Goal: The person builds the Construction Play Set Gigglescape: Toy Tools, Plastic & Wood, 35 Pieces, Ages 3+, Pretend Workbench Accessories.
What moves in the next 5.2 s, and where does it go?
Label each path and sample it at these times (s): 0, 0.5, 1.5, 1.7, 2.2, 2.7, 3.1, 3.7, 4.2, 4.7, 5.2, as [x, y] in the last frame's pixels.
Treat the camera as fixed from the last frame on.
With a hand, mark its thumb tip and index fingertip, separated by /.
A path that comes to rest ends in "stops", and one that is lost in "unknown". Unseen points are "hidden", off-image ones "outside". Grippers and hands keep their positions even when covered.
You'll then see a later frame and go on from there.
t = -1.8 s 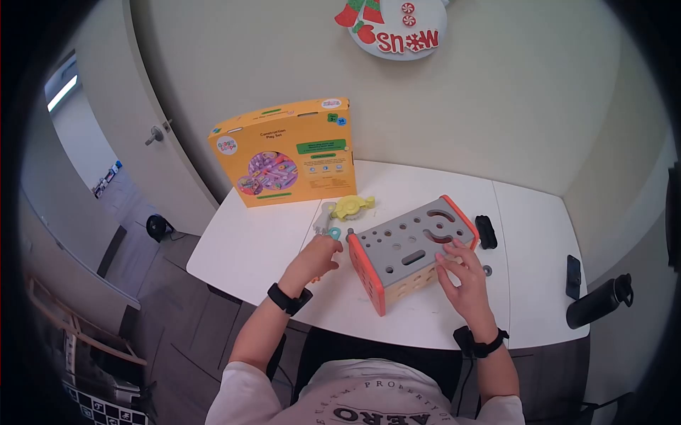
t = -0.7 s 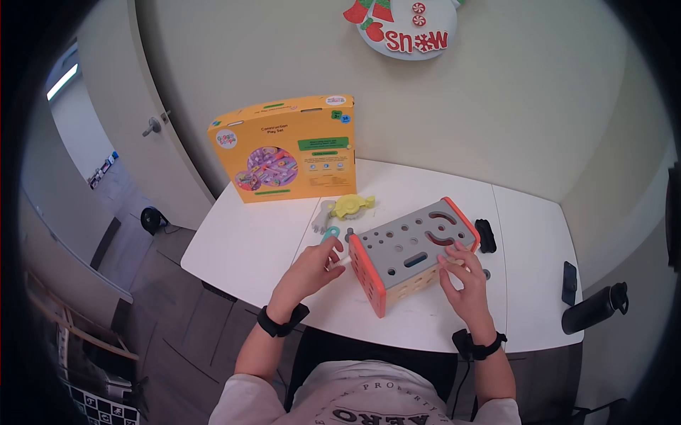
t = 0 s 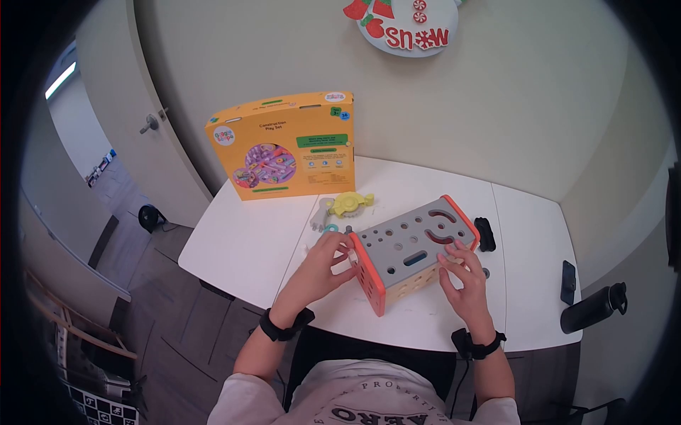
orange toy gear: hidden [314, 271] [336, 271] [340, 271] [406, 286] [426, 293] [416, 295] [424, 296] [426, 293] [416, 281] [415, 280]
white toy bolt: hidden hidden hidden hidden [483, 252] [427, 297] [416, 302] [420, 291] stops
left hand: [356, 265]/[351, 249] [310, 285]/[305, 269] [343, 280]/[346, 266] [344, 279]/[350, 259] [404, 300]/[409, 272] [417, 308]/[431, 291] [415, 308]/[425, 287] [398, 305]/[406, 279] [387, 295]/[397, 270] stops
right hand: [443, 271]/[438, 258] [443, 271]/[438, 258] [473, 250]/[477, 242] [471, 249]/[476, 245] [483, 263]/[484, 238] [423, 309]/[440, 294] [422, 316]/[435, 298] [429, 306]/[430, 289] [431, 303]/[431, 285] [425, 305]/[441, 292] [422, 298]/[436, 283]

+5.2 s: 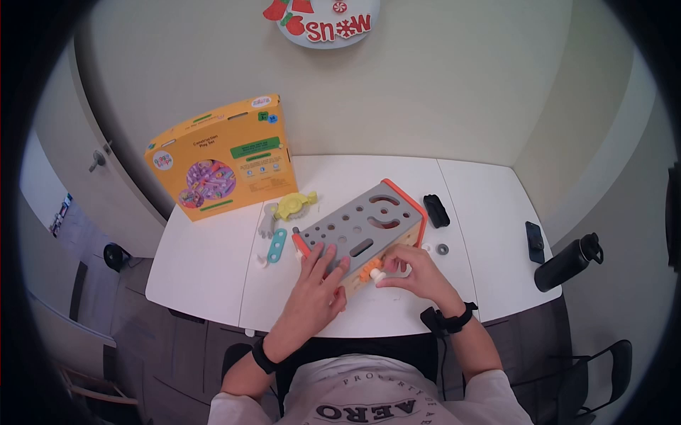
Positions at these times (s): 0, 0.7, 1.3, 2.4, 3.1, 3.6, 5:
wooden toy toolbox with orange ends: [363, 238] [358, 243] [355, 244] [357, 244] [366, 262] [365, 261] [358, 259]
white toy bolt: [298, 257] [298, 257] [298, 257] [283, 246] [302, 286] [310, 287] hidden
orange toy gear: [371, 269] [354, 273] [354, 274] [355, 273] [382, 294] [380, 292] [365, 291]
white toy bolt: [378, 276] [358, 278] [357, 279] [360, 279] [389, 298] [387, 298] [371, 297]
gray toy bolt: [296, 231] [296, 231] [296, 231] [296, 231] [296, 231] [302, 241] [408, 277]
left hand: [339, 291]/[345, 263] [317, 288]/[326, 256] [262, 262]/[257, 239] [296, 258]/[294, 226] [286, 268]/[294, 252] [300, 242]/[304, 239] [334, 302]/[325, 266]
right hand: [378, 286]/[390, 268] [420, 255]/[430, 249] [438, 241]/[441, 237] [421, 254]/[416, 238] [425, 255]/[420, 240] [406, 271]/[419, 236] [413, 294]/[411, 277]

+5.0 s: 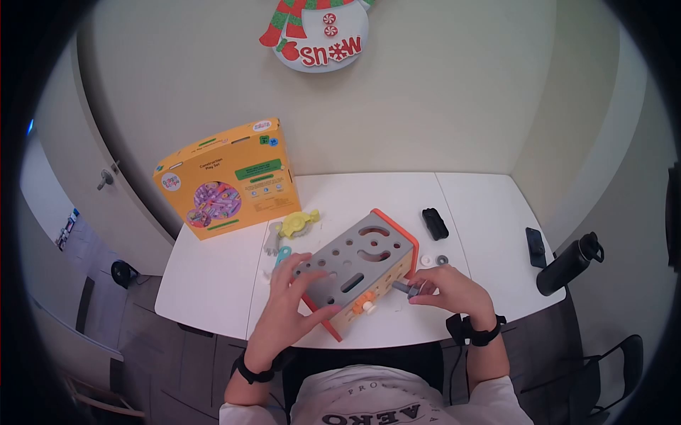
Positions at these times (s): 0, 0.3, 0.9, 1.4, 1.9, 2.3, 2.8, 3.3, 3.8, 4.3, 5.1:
wooden toy toolbox with orange ends: [355, 272] [356, 271] [356, 272] [357, 271] [355, 264] [352, 258] [354, 256] [360, 277] [367, 281] [361, 266] [358, 263]
white toy bolt: hidden hidden hidden hidden hidden hidden [307, 271] [316, 285] [324, 299] [321, 293] [320, 291]
orange toy gear: [363, 302] [364, 302] [362, 303] [363, 302] [347, 261] [335, 250] [328, 226] [337, 239] hidden hidden hidden
white toy bolt: [369, 307] [369, 306] [368, 307] [368, 306] [350, 260] [335, 246] [327, 219] [337, 236] [344, 248] [340, 254] hidden
gray toy bolt: [405, 288] [396, 283] [389, 279] [390, 278] [376, 239] [364, 230] [361, 215] [371, 244] [376, 254] [367, 250] hidden
left hand: [335, 312]/[325, 279] [341, 326]/[322, 267] [332, 338]/[310, 263] [330, 334]/[311, 261] [310, 281]/[300, 252] [293, 263]/[293, 248] [285, 263]/[288, 241] [291, 261]/[303, 255] [299, 259]/[320, 269] [305, 268]/[300, 250] [317, 285]/[298, 245]
right hand: [411, 304]/[409, 287] [395, 296]/[399, 279] [414, 279]/[426, 263] [402, 272]/[408, 264] [414, 244]/[418, 236] [404, 256]/[403, 244] [412, 244]/[415, 243] [418, 247]/[425, 257] [419, 250]/[427, 255] [405, 228]/[415, 237] [425, 263]/[422, 252]

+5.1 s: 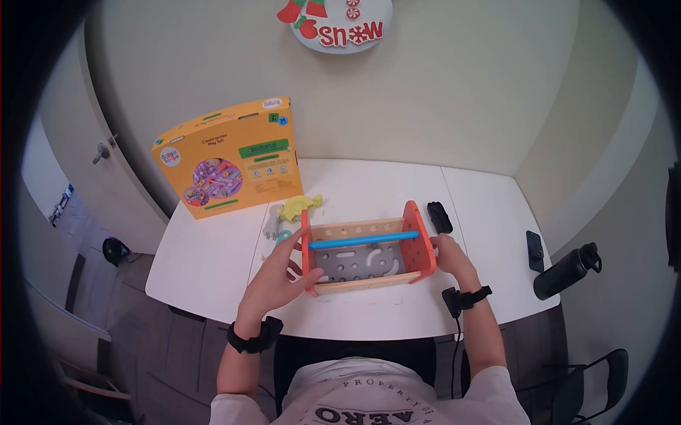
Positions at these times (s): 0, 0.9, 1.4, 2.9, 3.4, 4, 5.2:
white toy bolt: [322, 279] [329, 293] [311, 295] hidden hidden [330, 290] [328, 290]
white toy nut: hidden [442, 249] [353, 284] hidden hidden [340, 294] [341, 294]
left hand: [322, 274]/[304, 230] [327, 298]/[308, 273] [332, 299]/[311, 293] [331, 294]/[295, 244] [330, 294]/[297, 240] [328, 292]/[315, 247] [327, 291]/[316, 247]
right hand: [427, 257]/[425, 246] [436, 263]/[440, 236] [354, 293]/[350, 282] [340, 298]/[339, 288] [340, 294]/[339, 287] [339, 289]/[335, 287] [338, 289]/[346, 292]

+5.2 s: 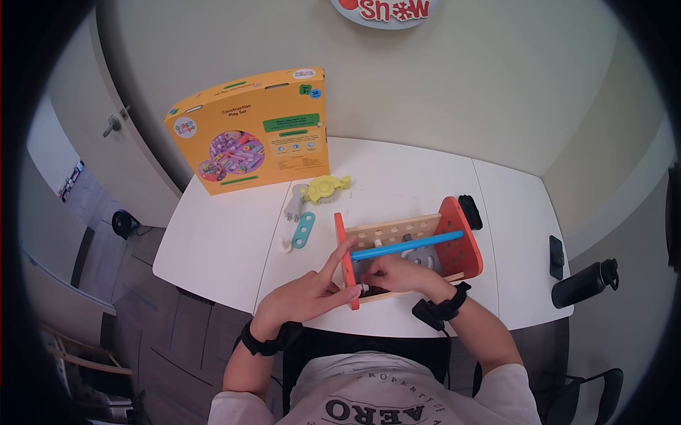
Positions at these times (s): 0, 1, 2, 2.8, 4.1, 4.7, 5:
white toy bolt: [360, 287] [360, 286] [360, 286] [361, 288] hidden [396, 330] [396, 330]
white toy bolt: [379, 243] [379, 243] [380, 245] [384, 245] [384, 262] [372, 276] [372, 276]
gray toy bolt: [408, 238] [407, 238] [410, 240] [413, 240] [407, 243] [384, 247] [384, 247]
white toy nut: [366, 287] [365, 286] [364, 286] [368, 287] [394, 309] hidden hidden
left hand: [360, 289]/[348, 237] [359, 290]/[349, 238] [359, 291]/[348, 238] [362, 293]/[351, 239] [369, 309]/[355, 272] [355, 283]/[351, 268] [363, 266]/[359, 241]
right hand: [364, 281]/[372, 285] [358, 264]/[354, 265] [356, 264]/[349, 257] [391, 290]/[386, 270] [507, 233]/[517, 219] [410, 270]/[409, 258] [403, 258]/[403, 248]

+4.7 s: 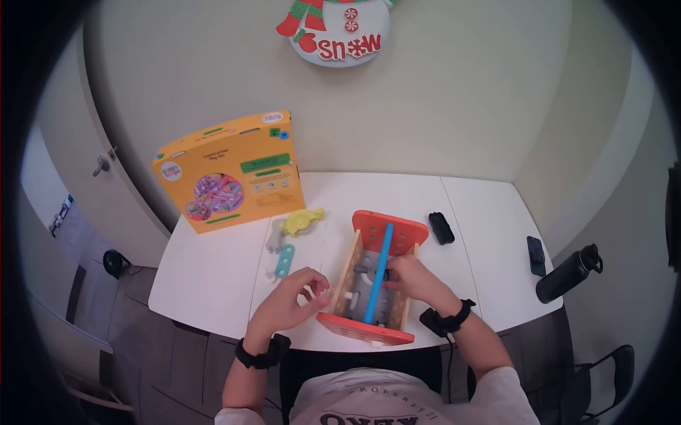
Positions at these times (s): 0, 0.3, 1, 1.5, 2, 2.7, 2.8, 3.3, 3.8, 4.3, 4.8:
left hand: [331, 302]/[326, 289] [339, 287]/[334, 265] [343, 285]/[338, 259] [343, 286]/[338, 260] [344, 284]/[343, 266] [344, 284]/[344, 268] [344, 284]/[344, 268] [343, 284]/[340, 265] stops
right hand: [384, 287]/[382, 276] [378, 277]/[377, 268] [360, 279]/[364, 258] [362, 277]/[362, 260] [362, 275]/[363, 259] [361, 273]/[361, 260] [360, 271]/[361, 260] [359, 263]/[362, 263] [360, 269]/[360, 265] [356, 259]/[357, 259] [356, 248]/[360, 247]

